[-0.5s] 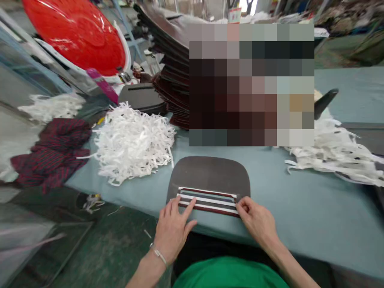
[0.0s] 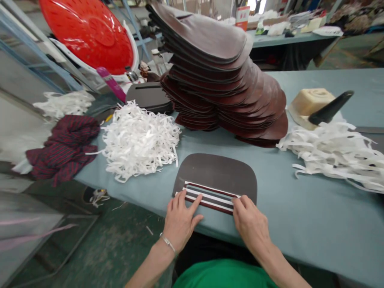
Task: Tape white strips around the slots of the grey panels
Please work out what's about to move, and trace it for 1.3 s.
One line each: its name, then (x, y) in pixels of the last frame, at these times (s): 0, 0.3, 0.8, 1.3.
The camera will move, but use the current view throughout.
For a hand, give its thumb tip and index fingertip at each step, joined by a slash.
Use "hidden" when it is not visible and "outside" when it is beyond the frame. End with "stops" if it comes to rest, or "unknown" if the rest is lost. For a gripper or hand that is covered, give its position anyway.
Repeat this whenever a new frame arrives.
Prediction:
white tape strip: (210, 198) (208, 191) (207, 192) (223, 199)
left hand: (200, 214)/(202, 194) (199, 196)/(199, 185) (192, 194)/(191, 186) (190, 194)/(189, 181)
right hand: (235, 206)/(232, 202) (224, 197)/(224, 199) (227, 192)/(227, 197) (196, 186)/(190, 186)

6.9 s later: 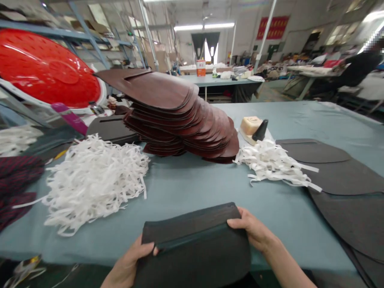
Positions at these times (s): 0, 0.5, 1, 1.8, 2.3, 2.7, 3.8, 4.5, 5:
grey slotted panel: (195, 250) (204, 231) (216, 208) (198, 244) stops
white tape strip: hidden hidden hidden (226, 163) (205, 188) (216, 220) (213, 206) (211, 205) (200, 202)
right hand: (231, 225)/(222, 214) (241, 234)/(232, 216) (253, 207)/(249, 197) (251, 167)/(243, 160) (215, 197)/(214, 195) (242, 222)/(244, 230) unknown

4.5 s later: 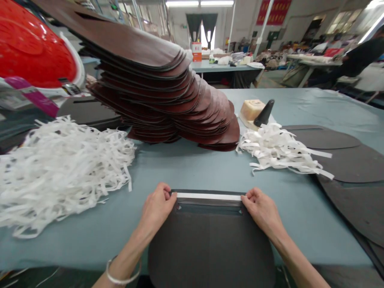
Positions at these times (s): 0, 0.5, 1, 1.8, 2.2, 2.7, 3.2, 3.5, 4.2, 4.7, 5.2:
white tape strip: (209, 197) (195, 193) (206, 197) (205, 200) (194, 197) (194, 197) (193, 196) (197, 197) (204, 199) (199, 201) (199, 201)
left hand: (175, 193)/(173, 193) (175, 203)/(179, 190) (169, 202)/(169, 189) (168, 204)/(172, 187) (184, 206)/(189, 197) (185, 207)/(189, 201) (186, 207)/(190, 196) (186, 207)/(191, 193) (186, 205)/(188, 197) (121, 194)/(126, 193) (122, 194)/(126, 192)
right hand: (245, 196)/(247, 201) (206, 202)/(203, 197) (180, 187)/(177, 187) (240, 209)/(234, 205) (200, 194)/(199, 196) (199, 191)/(201, 194) (199, 192)/(194, 193) (206, 201)/(200, 199) (239, 211)/(227, 206) unknown

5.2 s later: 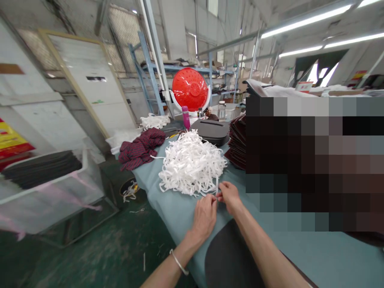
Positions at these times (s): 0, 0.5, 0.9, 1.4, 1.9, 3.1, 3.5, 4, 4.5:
white tape strip: (217, 188) (232, 196) (290, 226) outside outside outside outside outside outside
left hand: (214, 203)/(216, 203) (219, 183)/(222, 170) (225, 192)/(228, 182) (260, 282)/outside (244, 260)/(242, 264) (243, 258)/(246, 257) (235, 277)/(264, 273) outside (238, 252)/(236, 225)
right hand: (216, 184)/(216, 185) (239, 205)/(240, 214) (285, 233)/(286, 246) outside outside outside outside outside outside

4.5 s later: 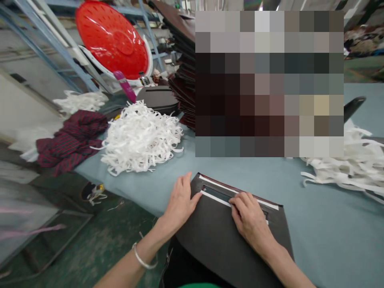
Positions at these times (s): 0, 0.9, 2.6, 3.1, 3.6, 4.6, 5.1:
grey slotted panel: (225, 236) (225, 236) (225, 236) (218, 185) (206, 190) stops
white tape strip: (222, 201) (228, 204) (221, 201) (199, 203) stops
white tape strip: hidden hidden hidden hidden hidden (213, 188) (215, 217)
left hand: (198, 191)/(194, 175) (197, 186)/(198, 177) (229, 233)/(225, 198) (204, 174)/(208, 168) (173, 148)/(176, 148) (195, 173)/(198, 176) (182, 207)/(185, 210)
right hand: (235, 205)/(231, 205) (209, 184)/(205, 183) (259, 236)/(249, 224) unknown

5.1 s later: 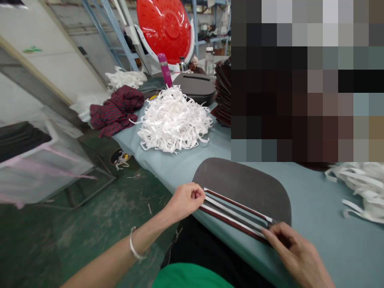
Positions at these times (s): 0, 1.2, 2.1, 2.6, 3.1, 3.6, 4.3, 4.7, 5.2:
white tape strip: (234, 214) (227, 203) (229, 204) (229, 202) (220, 190) (222, 193) (211, 183) (237, 206) (225, 198)
left hand: (203, 195)/(205, 199) (192, 184)/(195, 186) (205, 209)/(212, 192) (207, 205)/(214, 190) (216, 212)/(222, 190) (207, 192)/(207, 180) (206, 190)/(205, 177) (203, 187)/(210, 175) (205, 189)/(209, 177)
right hand: (265, 230)/(270, 240) (255, 224)/(257, 228) (260, 222)/(262, 231) (261, 222)/(262, 228) (240, 207)/(232, 201) (239, 199)/(239, 203) (222, 185)/(218, 187) (209, 184)/(205, 180) (254, 226)/(242, 214)

